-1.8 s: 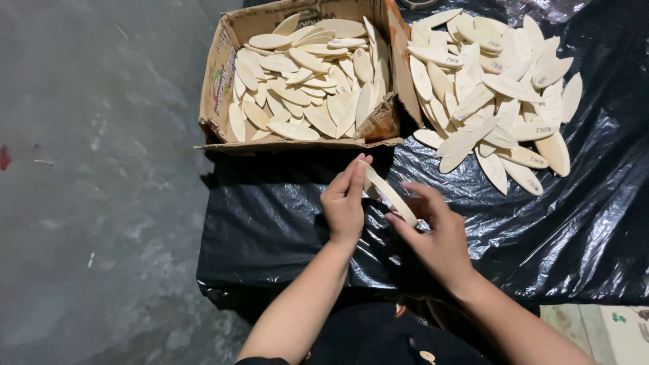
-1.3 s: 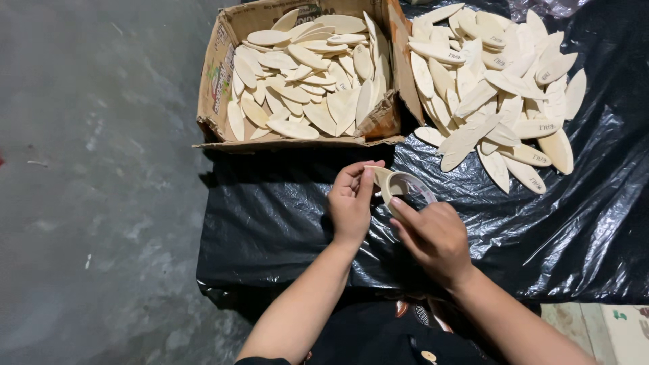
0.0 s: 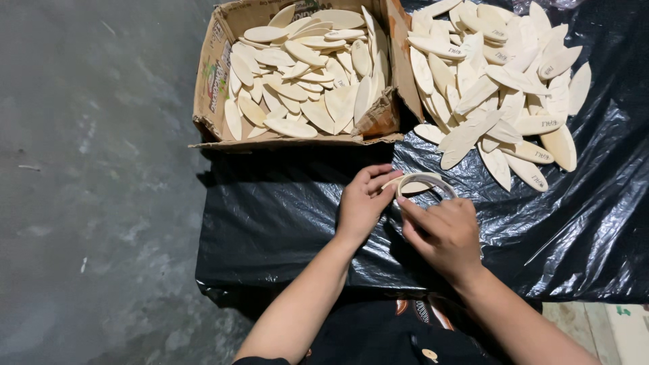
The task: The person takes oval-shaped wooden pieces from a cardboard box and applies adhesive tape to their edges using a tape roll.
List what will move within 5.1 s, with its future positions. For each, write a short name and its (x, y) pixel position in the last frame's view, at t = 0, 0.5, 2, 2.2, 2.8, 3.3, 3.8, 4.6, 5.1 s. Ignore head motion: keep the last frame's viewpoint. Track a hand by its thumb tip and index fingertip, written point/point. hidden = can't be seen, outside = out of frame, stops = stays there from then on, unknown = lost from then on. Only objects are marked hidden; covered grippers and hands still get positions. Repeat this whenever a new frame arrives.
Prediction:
roll of masking tape: (426, 195) (409, 195) (444, 249) (445, 251) (459, 265) (444, 247) (457, 251) (458, 240) (475, 231)
oval wooden piece: (406, 185) (392, 177) (405, 209) (402, 212) (418, 232) (411, 216) (412, 214) (407, 190) (411, 207)
left hand: (396, 185)/(390, 167) (389, 185)/(377, 160) (394, 211)/(407, 200) (389, 212)/(405, 204) (407, 243)/(430, 232) (407, 223)/(425, 208) (397, 225)/(419, 212) (390, 210)/(400, 183) (392, 216)/(410, 204)
right hand: (404, 219)/(399, 201) (419, 211)/(424, 169) (437, 217)/(428, 173) (436, 219)/(426, 212) (446, 230)/(440, 226) (443, 224)/(434, 183) (451, 211)/(449, 211) (466, 206)/(449, 199) (478, 196)/(460, 192)

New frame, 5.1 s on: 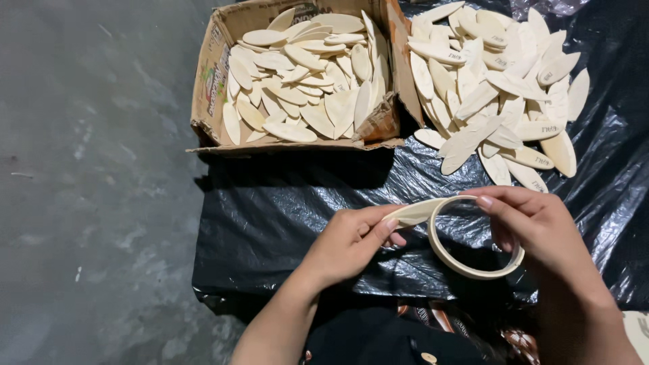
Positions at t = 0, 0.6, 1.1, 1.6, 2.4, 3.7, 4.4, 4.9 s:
roll of masking tape: (477, 237) (471, 231) (475, 230) (471, 226) (459, 223) (448, 224) (444, 228) (444, 227)
oval wooden piece: (414, 213) (412, 218) (410, 210) (412, 211) (395, 204) (398, 207) (393, 211) (391, 209)
left hand: (395, 222)/(413, 210) (394, 220)/(406, 219) (399, 218)/(412, 206) (397, 218)/(417, 198) (394, 204)/(401, 194) (396, 209)/(393, 206) (397, 210)/(407, 194) (392, 208)/(405, 194)
right hand: (480, 202)/(462, 197) (477, 196)/(461, 188) (483, 196)/(468, 190) (481, 193)/(467, 185) (470, 188)/(453, 181) (461, 189)/(447, 181) (455, 191)/(443, 184) (455, 192)/(444, 186)

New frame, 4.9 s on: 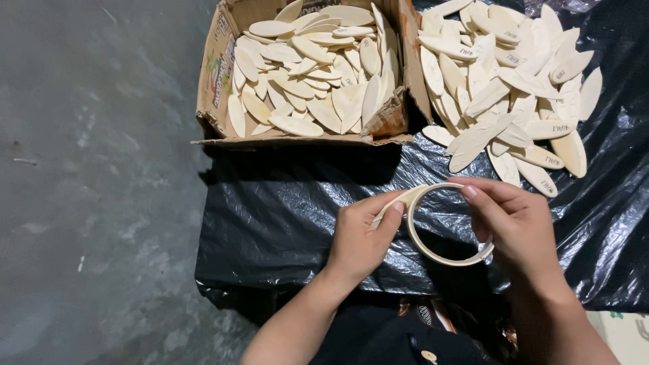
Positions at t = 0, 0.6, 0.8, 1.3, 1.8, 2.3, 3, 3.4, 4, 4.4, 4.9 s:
roll of masking tape: (451, 224) (456, 225) (458, 221) (468, 209) (456, 208) (472, 214) (474, 214) (474, 214) (472, 212) (474, 214) (479, 211)
oval wooden piece: (399, 205) (399, 207) (402, 205) (404, 205) (399, 209) (410, 208) (407, 214) (407, 215) (410, 214) (414, 213) (414, 220)
left hand: (400, 203)/(412, 190) (405, 204)/(413, 192) (403, 206)/(408, 197) (404, 210)/(408, 198) (402, 212)/(407, 210) (409, 212)/(425, 206) (416, 212)/(421, 208) (416, 215)/(415, 217) (414, 215)/(428, 204) (420, 218)/(426, 205) (422, 221)/(425, 217)
right hand: (464, 189)/(452, 182) (470, 189)/(458, 182) (474, 186)/(462, 180) (487, 174)/(477, 170) (476, 174)/(465, 169) (493, 181)/(483, 173) (493, 178)/(485, 171) (496, 178)/(486, 171) (495, 175)/(485, 169) (496, 177)/(487, 170) (502, 173)/(494, 167)

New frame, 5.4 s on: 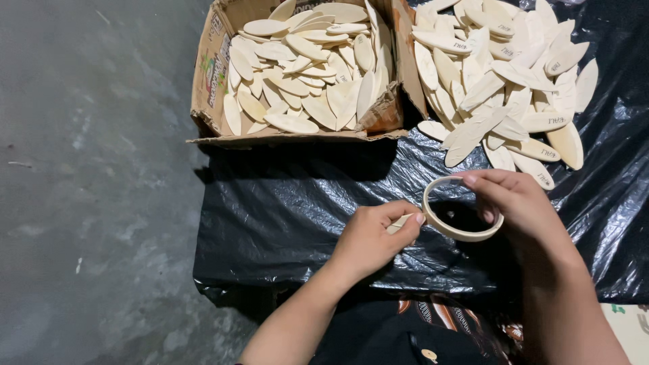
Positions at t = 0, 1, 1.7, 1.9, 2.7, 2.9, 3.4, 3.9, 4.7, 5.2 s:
roll of masking tape: (462, 208) (444, 214) (430, 204) (430, 195) (427, 223) (426, 230) (427, 239) (440, 257) (414, 256) (429, 256)
oval wooden piece: (402, 222) (400, 230) (392, 228) (389, 227) (385, 205) (388, 207) (387, 202) (402, 210) (415, 207) (417, 208)
left hand: (419, 219)/(422, 229) (410, 232)/(415, 233) (406, 232)/(412, 226) (408, 228)/(411, 240) (388, 193)/(404, 178) (394, 202)/(386, 174) (389, 201)/(400, 173) (424, 219)/(422, 187) (421, 213)/(435, 193) (420, 216)/(430, 192)
right hand: (466, 181)/(452, 179) (449, 203)/(440, 186) (417, 234)/(412, 229) (420, 228)/(412, 224) (436, 228)/(431, 219) (435, 231)/(427, 222) (435, 229)/(426, 224) (473, 221)/(467, 214) (429, 219)/(428, 206) (430, 222)/(426, 199)

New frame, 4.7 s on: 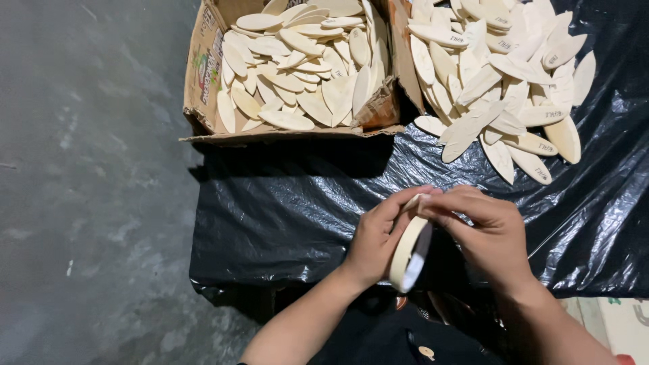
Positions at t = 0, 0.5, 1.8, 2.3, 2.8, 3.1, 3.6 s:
roll of masking tape: (411, 253) (426, 253) (434, 253) (437, 253) (442, 258) (437, 258) (423, 242)
oval wooden piece: (411, 204) (413, 205) (423, 210) (425, 212) (428, 217) (422, 222) (411, 210)
left hand: (418, 210)/(431, 190) (417, 213)/(426, 188) (422, 219)/(441, 199) (421, 222)/(442, 200) (421, 227)/(443, 206) (434, 228)/(442, 214) (409, 209)/(422, 198)
right hand: (426, 216)/(424, 203) (427, 219)/(423, 195) (438, 219)/(446, 146) (438, 220)/(442, 154) (440, 220)/(436, 162) (435, 224)/(434, 166) (422, 217)/(446, 152)

